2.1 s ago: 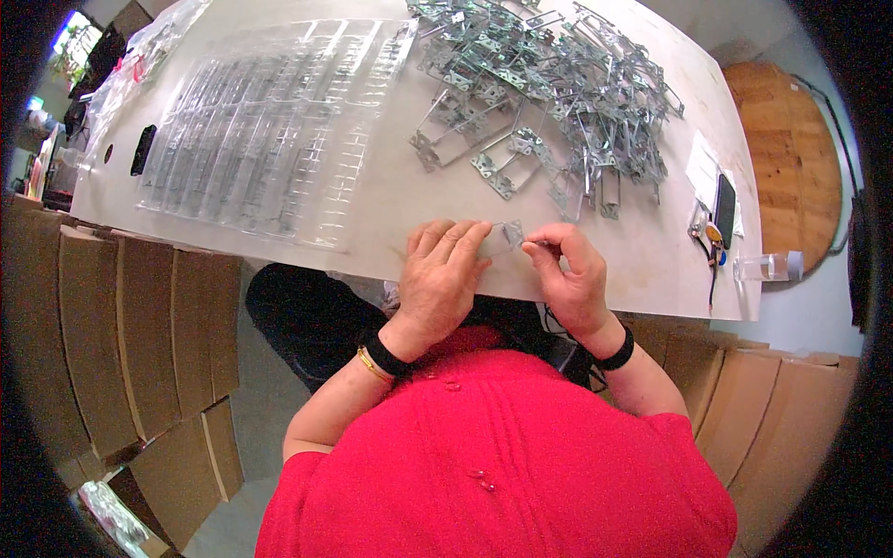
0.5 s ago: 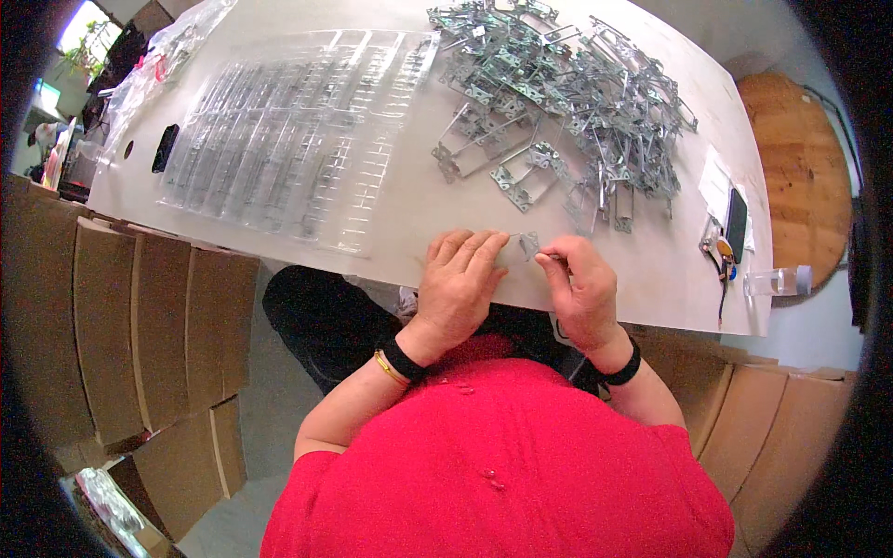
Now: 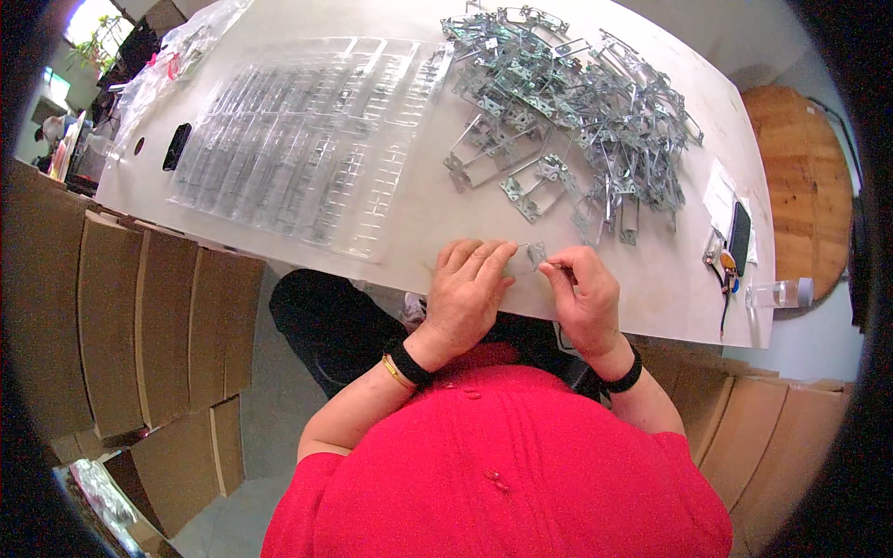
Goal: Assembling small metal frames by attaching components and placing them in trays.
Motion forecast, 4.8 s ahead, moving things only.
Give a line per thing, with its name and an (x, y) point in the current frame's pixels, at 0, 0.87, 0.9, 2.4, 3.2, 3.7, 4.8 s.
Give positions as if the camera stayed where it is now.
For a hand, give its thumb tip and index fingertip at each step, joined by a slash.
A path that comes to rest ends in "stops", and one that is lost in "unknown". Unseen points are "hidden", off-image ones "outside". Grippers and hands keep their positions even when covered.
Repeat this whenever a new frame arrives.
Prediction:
small metal frame with end plates: (505, 254) (506, 256) (506, 255) (494, 267) (312, 207) (322, 189) (328, 187)
thin metal hand tool: (555, 266) (559, 264) (559, 263) (581, 290) (592, 299) stops
left hand: (505, 280)/(514, 242) (512, 277)/(519, 240) (513, 277)/(520, 240) (490, 288)/(493, 261) (346, 238)/(331, 218) (338, 226)/(325, 199) (331, 228)/(328, 194)
right hand: (547, 266)/(556, 262) (547, 271)/(551, 269) (548, 271)/(552, 269) (569, 298)/(571, 296) (578, 298)/(581, 296) stops

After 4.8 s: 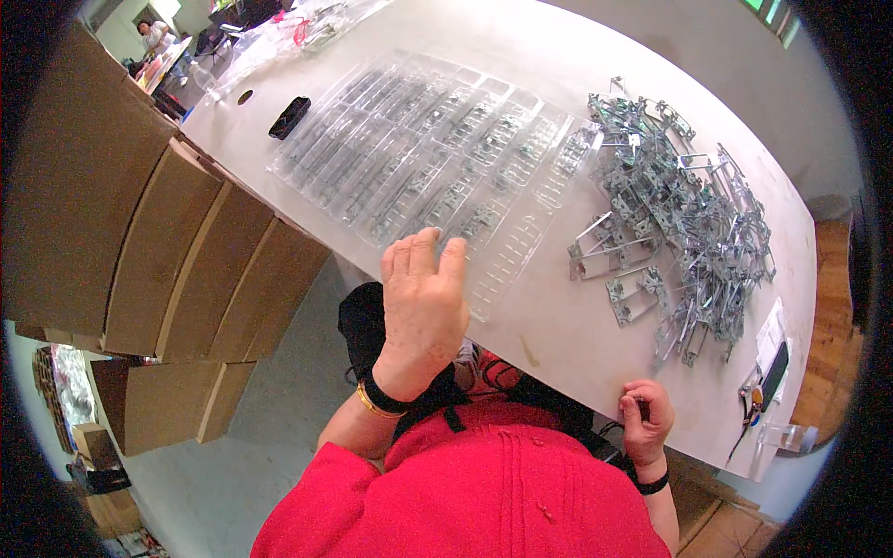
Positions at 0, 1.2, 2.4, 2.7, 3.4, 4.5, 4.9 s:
small metal frame with end plates: (467, 240) (474, 257) stops
small metal frame with end plates: hidden hidden (687, 311) (627, 339) (574, 352) (586, 357) (591, 353)
thin metal hand tool: (638, 400) (637, 412) (658, 414) (662, 414) (665, 410) (643, 386) (649, 373)
left hand: (445, 271)/(454, 239) (630, 355)/(644, 321) (665, 348)/(679, 337) (601, 377)/(624, 361) (545, 396)/(568, 375) (571, 348)/(571, 338) (571, 342)/(566, 327)
right hand: (625, 397)/(631, 396) (622, 411)/(630, 405) (647, 414)/(654, 409) (650, 413)/(658, 410) (652, 407)/(660, 404) (637, 387)/(640, 379) (641, 372)/(644, 367)

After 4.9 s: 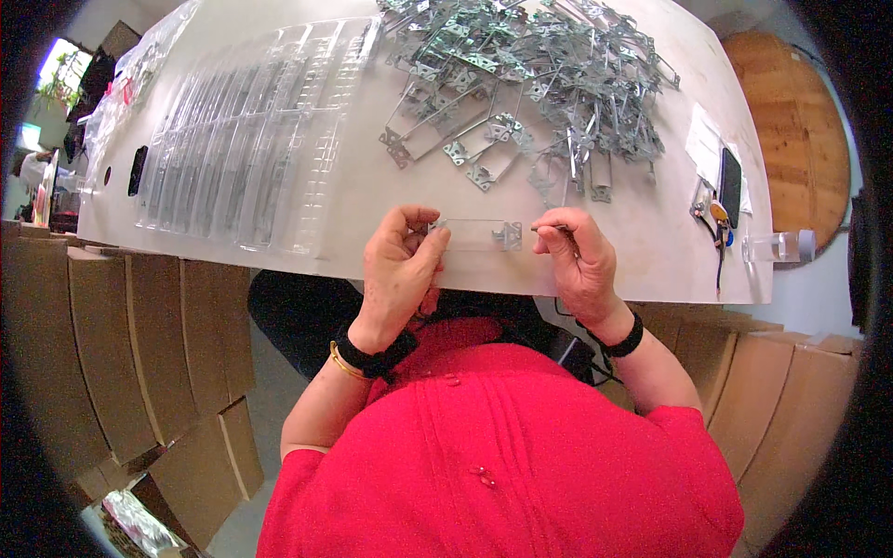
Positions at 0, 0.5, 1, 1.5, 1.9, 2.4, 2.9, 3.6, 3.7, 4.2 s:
thin metal hand tool: (553, 229) (544, 226) (540, 229) (540, 231) (536, 231) (535, 229) (536, 229) (547, 226) (543, 226) (533, 233)
right hand: (541, 231)/(543, 225) (539, 227)/(537, 223) (535, 231)/(533, 224) (530, 233)/(533, 226) (529, 234)/(530, 225) (529, 233)/(532, 225) (529, 232)/(532, 226) (538, 231)/(536, 223) (538, 231)/(535, 223) (527, 237)/(525, 227)

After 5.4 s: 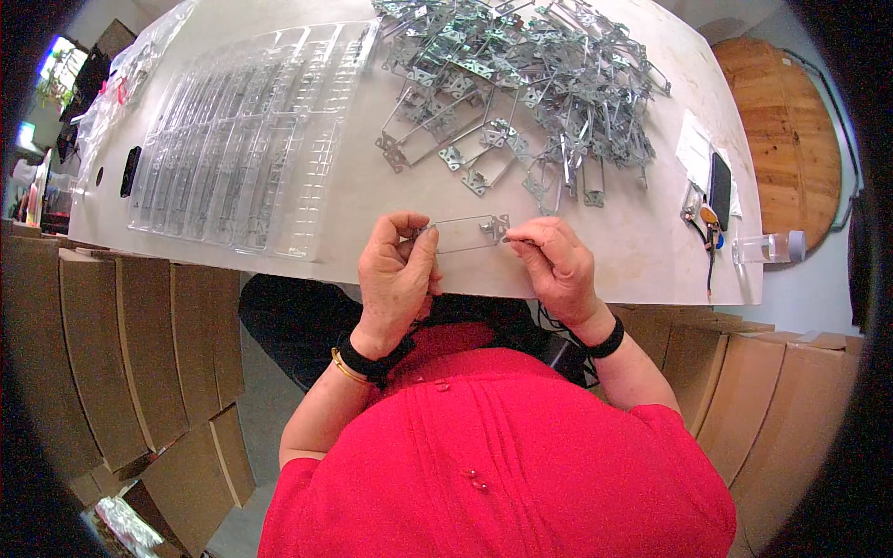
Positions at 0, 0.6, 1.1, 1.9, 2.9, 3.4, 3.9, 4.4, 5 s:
small metal frame with end plates: (463, 233) (463, 233) (465, 231) (464, 240) (455, 249) (452, 241) stops
left hand: (433, 232)/(425, 222) (434, 233)/(426, 223) (433, 233)/(424, 222) (500, 250)/(498, 223) (424, 236)/(406, 249) stops

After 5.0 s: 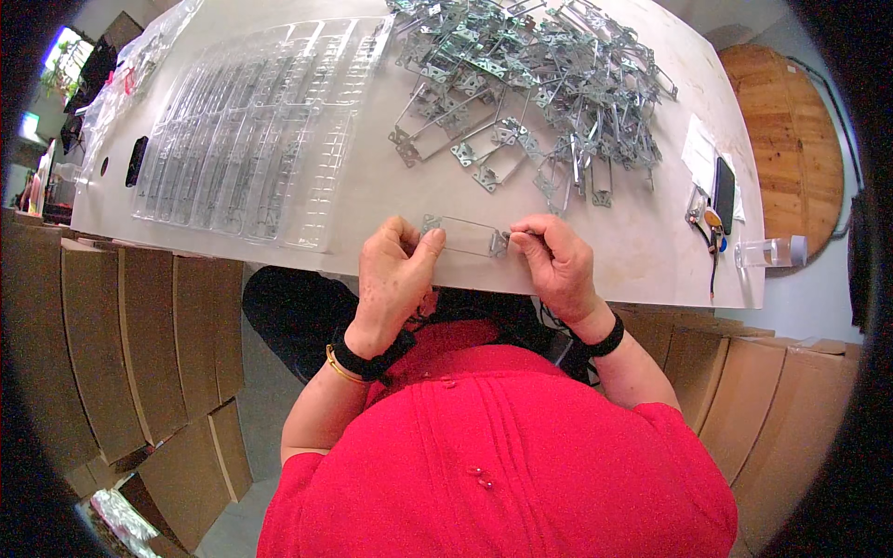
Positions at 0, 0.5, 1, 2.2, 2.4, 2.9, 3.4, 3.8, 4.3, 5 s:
right hand: (519, 238)/(518, 229) (517, 237)/(518, 229) (515, 234)/(518, 226) (513, 243)/(514, 235) (511, 244)/(515, 237) (508, 249)/(507, 239) (513, 245)/(512, 234) (507, 248)/(512, 239) stops

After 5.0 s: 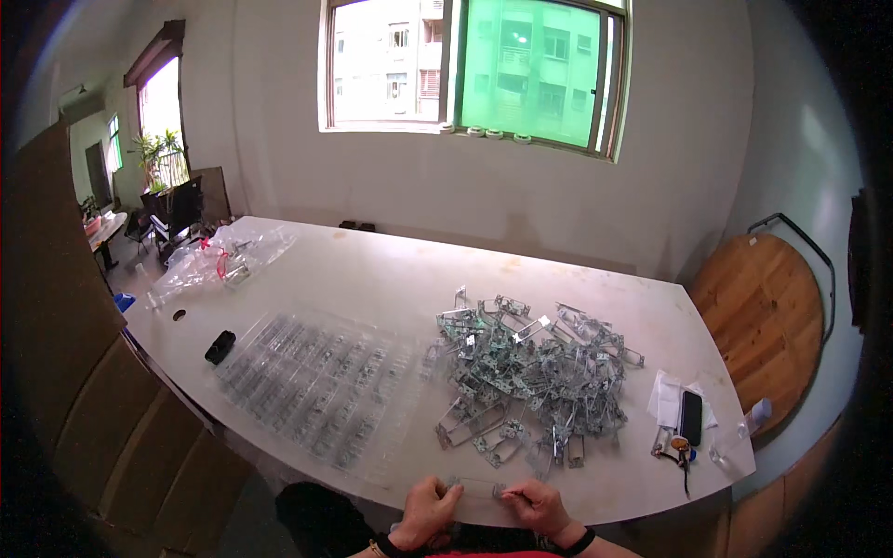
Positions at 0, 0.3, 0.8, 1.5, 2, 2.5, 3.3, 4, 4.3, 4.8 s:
left hand: (462, 488)/(445, 499) (463, 485)/(449, 496) (462, 484)/(448, 493) (461, 483)/(448, 494) (459, 486)/(443, 495) (459, 482)/(453, 473) (444, 512)/(454, 489) (452, 506)/(452, 492) (462, 502)/(460, 493) (445, 504)/(439, 501)

